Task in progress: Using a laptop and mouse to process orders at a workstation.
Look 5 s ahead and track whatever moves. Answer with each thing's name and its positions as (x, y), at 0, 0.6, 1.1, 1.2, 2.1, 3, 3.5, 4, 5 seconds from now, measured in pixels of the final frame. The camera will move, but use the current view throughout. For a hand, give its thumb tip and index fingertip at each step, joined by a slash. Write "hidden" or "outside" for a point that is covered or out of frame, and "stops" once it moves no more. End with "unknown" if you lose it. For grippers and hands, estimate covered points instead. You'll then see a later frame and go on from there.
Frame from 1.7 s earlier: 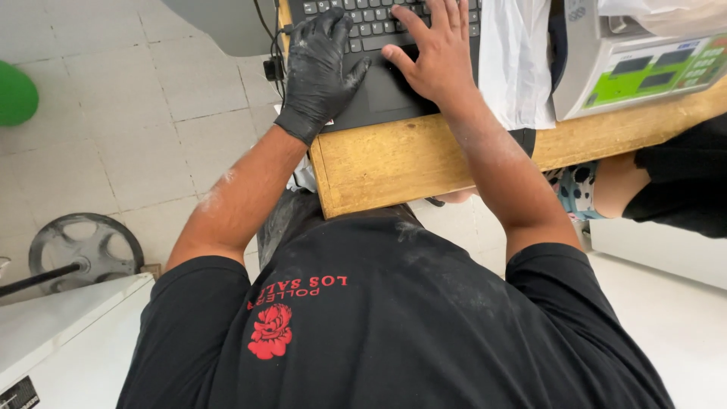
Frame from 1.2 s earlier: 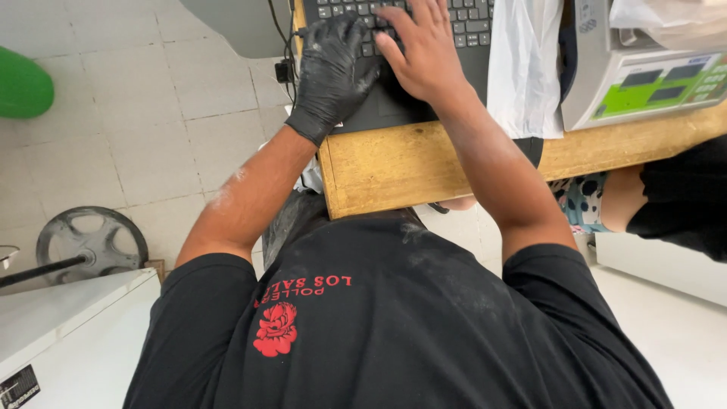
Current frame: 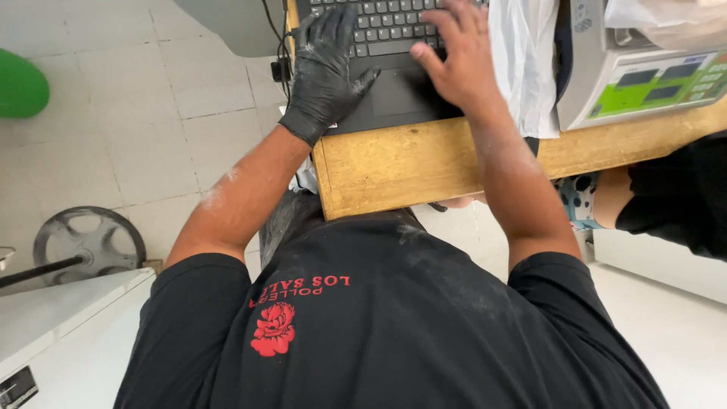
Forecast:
white plastic bag: (524, 68) (524, 68) (524, 68) (524, 68) (549, 71) (527, 71) (532, 58) (549, 0) outside
left hand: (378, 67)/(354, 12) (385, 75)/(364, 3) (383, 76)/(365, 10) (384, 74)/(365, 12) (380, 75)/(366, 17) (378, 75)/(364, 18) stops
right hand: (411, 45)/(417, 18) (411, 39)/(424, 15) (404, 65)/(411, 49) (407, 64)/(415, 44) (488, 39)/(520, 11) (510, 123)/(557, 94) (560, 66)/(550, 53) (505, 14)/(545, 6) (517, 118)/(539, 100)

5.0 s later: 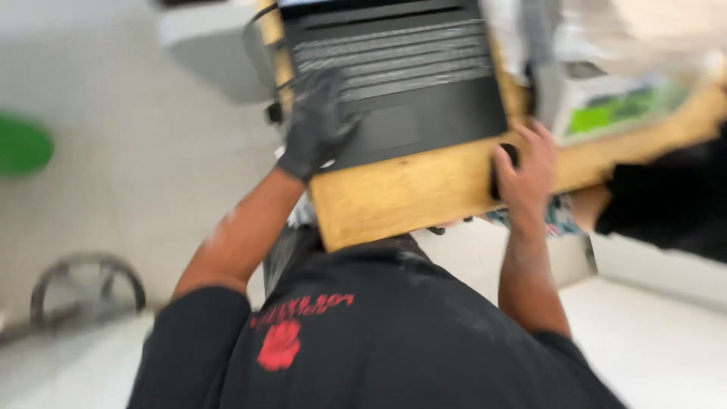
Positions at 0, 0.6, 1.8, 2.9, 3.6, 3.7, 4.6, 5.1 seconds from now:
black wireless mouse: (503, 168) (505, 160) (511, 157) (505, 156) (515, 156) stops
left hand: (365, 110)/(346, 71) (361, 105)/(342, 68) (377, 192)/(373, 163) (371, 189)/(364, 167) (372, 181)/(363, 159) stops
right hand: (496, 143)/(514, 126) (497, 158)/(510, 140) (499, 156)/(514, 139) (497, 157)/(515, 142) (500, 156)/(520, 144) stops

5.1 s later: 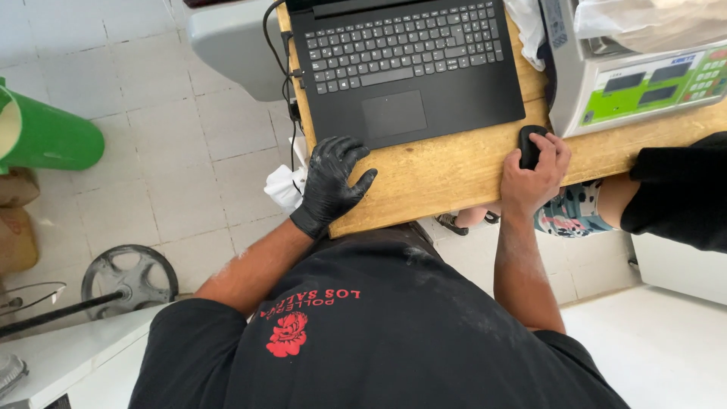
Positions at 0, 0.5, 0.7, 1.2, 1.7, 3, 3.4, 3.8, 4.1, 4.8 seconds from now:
left hand: (375, 169)/(368, 151) (365, 96)/(353, 62) (363, 92)/(349, 60) (365, 95)/(347, 51) (379, 102)/(367, 52) (381, 99)/(363, 72) (374, 95)/(354, 65) stops
right hand: (517, 151)/(531, 137) (413, 107)/(423, 83) (386, 97)/(396, 66) (387, 99)/(397, 79) (388, 80)/(399, 49) (387, 79)/(396, 51) (400, 66)/(416, 49) (386, 63)/(399, 41) stops

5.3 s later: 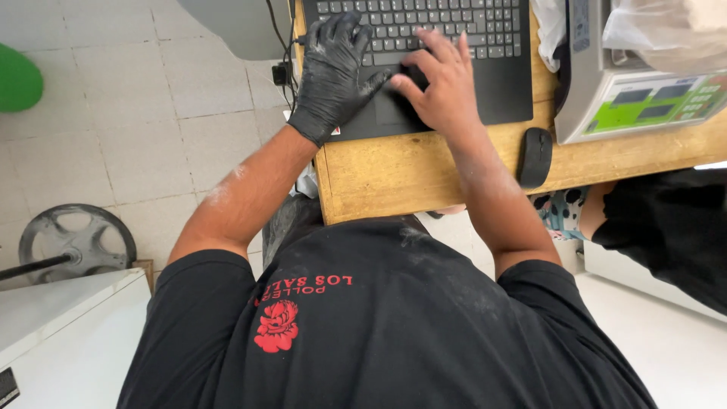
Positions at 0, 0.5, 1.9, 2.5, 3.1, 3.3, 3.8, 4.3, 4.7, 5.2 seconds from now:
left hand: (388, 72)/(368, 30) (386, 73)/(369, 30) (384, 72)/(367, 30) (386, 70)/(366, 12) (398, 79)/(381, 27) (400, 83)/(380, 49) (397, 79)/(373, 29) (386, 72)/(365, 15) (384, 68)/(364, 19) (352, 52)/(352, 11)
right hand: (394, 71)/(405, 63) (461, 68)/(484, 49) (450, 62)/(470, 33) (405, 76)/(412, 59) (407, 80)/(416, 55) (410, 62)/(421, 39) (418, 55)/(429, 38) (405, 72)/(414, 47) (393, 64)/(405, 34) (373, 68)/(360, 48)

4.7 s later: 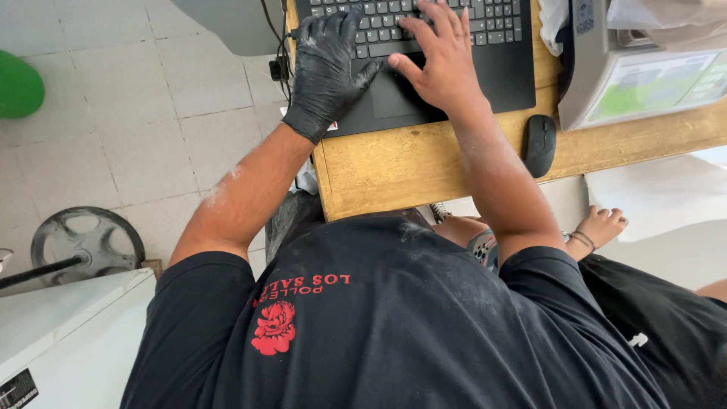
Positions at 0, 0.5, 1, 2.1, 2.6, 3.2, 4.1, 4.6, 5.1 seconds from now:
left hand: (381, 59)/(359, 8) (348, 44)/(345, 1) (367, 49)/(364, 7) (368, 53)/(358, 9) (366, 52)/(356, 8) (369, 53)/(362, 2) (376, 54)/(364, 7) stops
right hand: (390, 55)/(402, 22) (370, 59)/(355, 39) (407, 71)/(401, 46) unknown

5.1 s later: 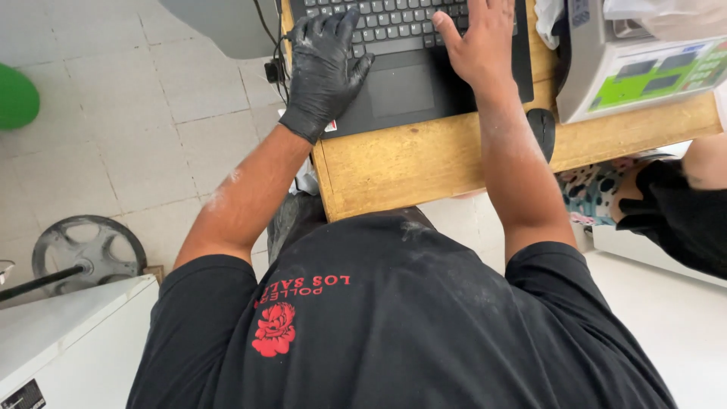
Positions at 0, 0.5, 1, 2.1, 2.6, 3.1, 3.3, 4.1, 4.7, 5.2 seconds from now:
left hand: (370, 56)/(359, 6) (371, 55)/(357, 7) (353, 46)/(354, 3) (366, 53)/(358, 6) (367, 55)/(361, 7) (376, 61)/(367, 6) (372, 58)/(366, 8) (378, 61)/(372, 7) (389, 68)/(376, 9) (398, 71)/(393, 8)
right hand: (435, 13)/outside (389, 48)/(399, 21) (376, 54)/(370, 36) (416, 28)/outside (399, 55)/(382, 42) (424, 43)/(411, 9) (405, 57)/(384, 32) unknown

